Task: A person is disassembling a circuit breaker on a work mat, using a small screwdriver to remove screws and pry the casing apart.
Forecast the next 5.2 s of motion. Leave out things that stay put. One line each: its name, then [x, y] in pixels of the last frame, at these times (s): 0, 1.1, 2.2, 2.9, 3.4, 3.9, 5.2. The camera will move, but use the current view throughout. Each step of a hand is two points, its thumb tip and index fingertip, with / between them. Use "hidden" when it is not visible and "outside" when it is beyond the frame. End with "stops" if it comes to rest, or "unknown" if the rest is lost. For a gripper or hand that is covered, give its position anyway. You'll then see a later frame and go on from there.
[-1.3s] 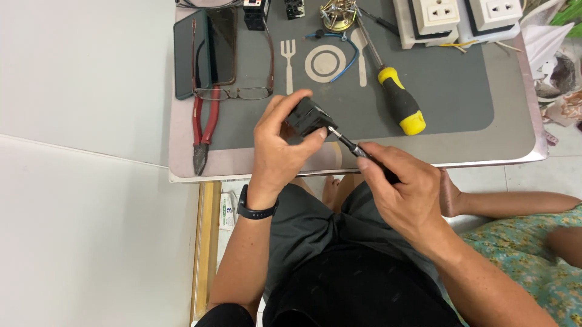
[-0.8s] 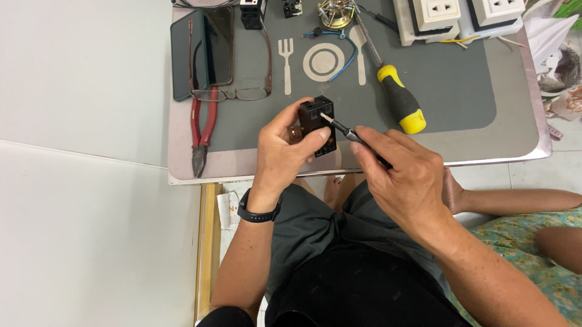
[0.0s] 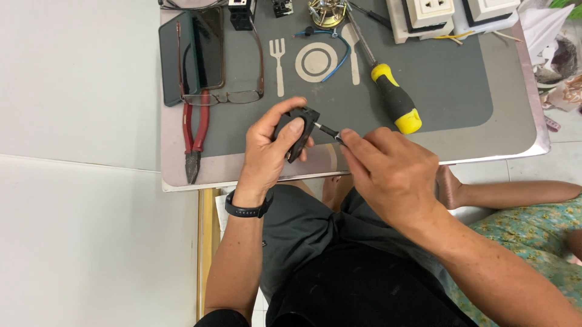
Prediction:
black circuit breaker casing: [297, 133] [289, 128] [276, 119] [282, 121] [283, 118] [288, 116] [280, 118]
small black screwdriver: [341, 139] [330, 134] [317, 151] [304, 154] [305, 152] [306, 150] [301, 149]
left hand: [299, 121]/[302, 101] [291, 113]/[296, 102] [257, 96]/[275, 88] [265, 100]/[281, 90] [271, 97]/[279, 87] [279, 95]/[284, 87] [266, 98]/[273, 86]
right hand: [350, 141]/[347, 136] [325, 137]/[330, 128] [313, 153]/[314, 142] [309, 155]/[307, 150] [316, 150]/[307, 148] [310, 153]/[306, 153] [302, 150]/[307, 166]

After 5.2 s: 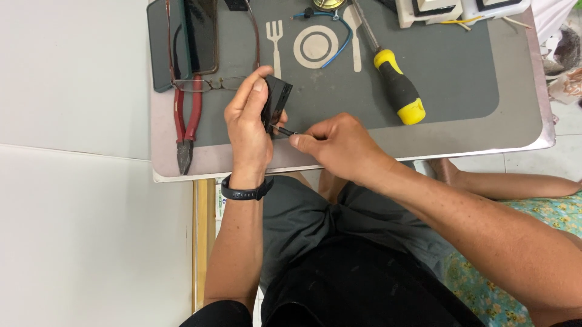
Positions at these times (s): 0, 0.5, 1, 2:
small black screwdriver: [297, 136] [314, 132] [303, 122] [312, 128]
left hand: [261, 80]/[267, 68] [249, 83]/[259, 65] [242, 83]/[258, 66] [267, 85]/[274, 66]
right hand: [299, 138]/[303, 154] [314, 137]/[311, 134] [310, 125]/[308, 117] [316, 141]/[328, 134]

